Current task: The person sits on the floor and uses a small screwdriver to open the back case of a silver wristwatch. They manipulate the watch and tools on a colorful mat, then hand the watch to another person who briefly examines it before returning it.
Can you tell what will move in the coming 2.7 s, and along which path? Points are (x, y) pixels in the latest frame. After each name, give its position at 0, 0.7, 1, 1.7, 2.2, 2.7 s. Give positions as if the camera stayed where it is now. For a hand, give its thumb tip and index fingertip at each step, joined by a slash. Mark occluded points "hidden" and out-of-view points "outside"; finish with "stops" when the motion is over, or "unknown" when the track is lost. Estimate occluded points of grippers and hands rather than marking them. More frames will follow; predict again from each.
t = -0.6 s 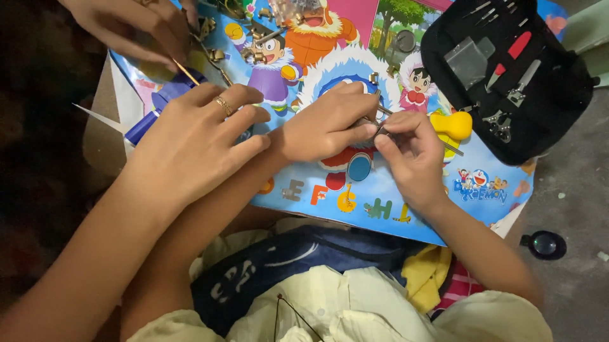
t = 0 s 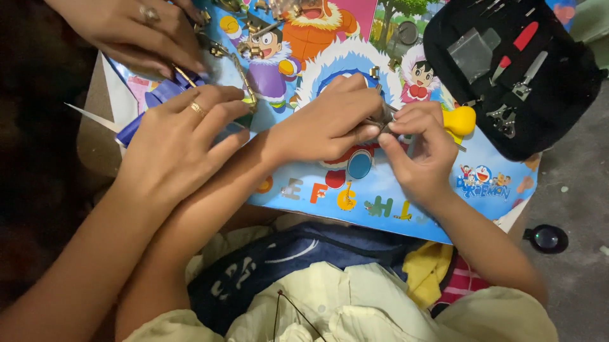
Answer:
silver wristwatch: (380, 121) (382, 110) (380, 109) (388, 110) (387, 106) (396, 109)
small metal screwdriver: (423, 126) (410, 123) (407, 125) (414, 121) (418, 121) (422, 120)
left hand: (380, 128)/(378, 125) (382, 117)/(367, 114) (380, 124)/(363, 117) (376, 122)/(392, 98) (377, 122)/(392, 104) (380, 132)/(385, 120)
right hand: (381, 133)/(391, 133) (386, 122)/(396, 120) (385, 122)/(395, 118) (392, 123)/(404, 104) (398, 121)/(410, 96) (403, 123)/(413, 100)

